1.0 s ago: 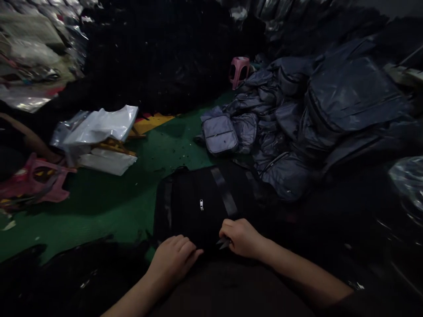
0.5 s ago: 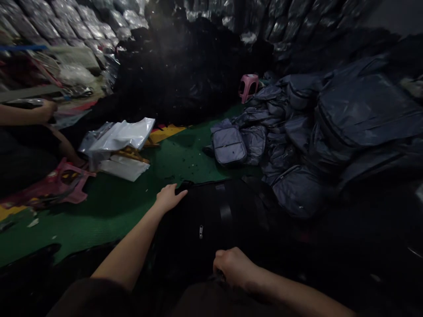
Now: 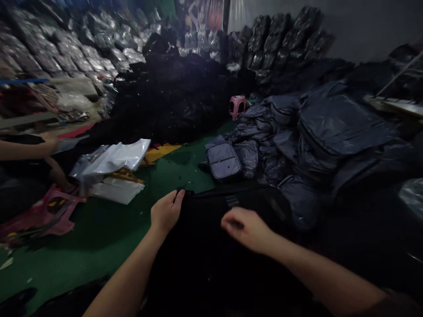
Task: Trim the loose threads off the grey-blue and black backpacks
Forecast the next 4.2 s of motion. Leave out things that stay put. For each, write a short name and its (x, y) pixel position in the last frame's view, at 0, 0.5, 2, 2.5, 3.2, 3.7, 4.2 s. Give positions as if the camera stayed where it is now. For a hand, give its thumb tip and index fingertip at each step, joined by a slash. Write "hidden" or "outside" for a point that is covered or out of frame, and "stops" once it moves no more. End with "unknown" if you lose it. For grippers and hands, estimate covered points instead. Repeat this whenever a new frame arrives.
black backpack: (217, 247) (228, 267) (216, 239) (227, 239) (210, 253) (204, 259) (202, 260)
left hand: (182, 194)/(178, 206) (183, 204)/(173, 220) (181, 201)/(177, 210) (176, 207)/(171, 213) (198, 284)/(186, 252) (151, 298)/(153, 273) (147, 305)/(143, 302)
right hand: (226, 230)/(223, 228) (206, 214)/(216, 214) (273, 234)/(278, 244) (298, 229)/(300, 241) (260, 242)/(253, 231) (231, 248)/(229, 244) (213, 214)/(214, 206)

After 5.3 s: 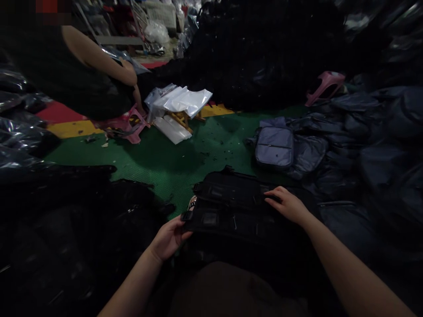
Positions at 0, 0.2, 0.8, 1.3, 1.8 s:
left hand: (187, 224)/(190, 215) (187, 222)/(190, 215) (186, 217)/(191, 207) (192, 212)/(193, 206) (203, 208)/(198, 200)

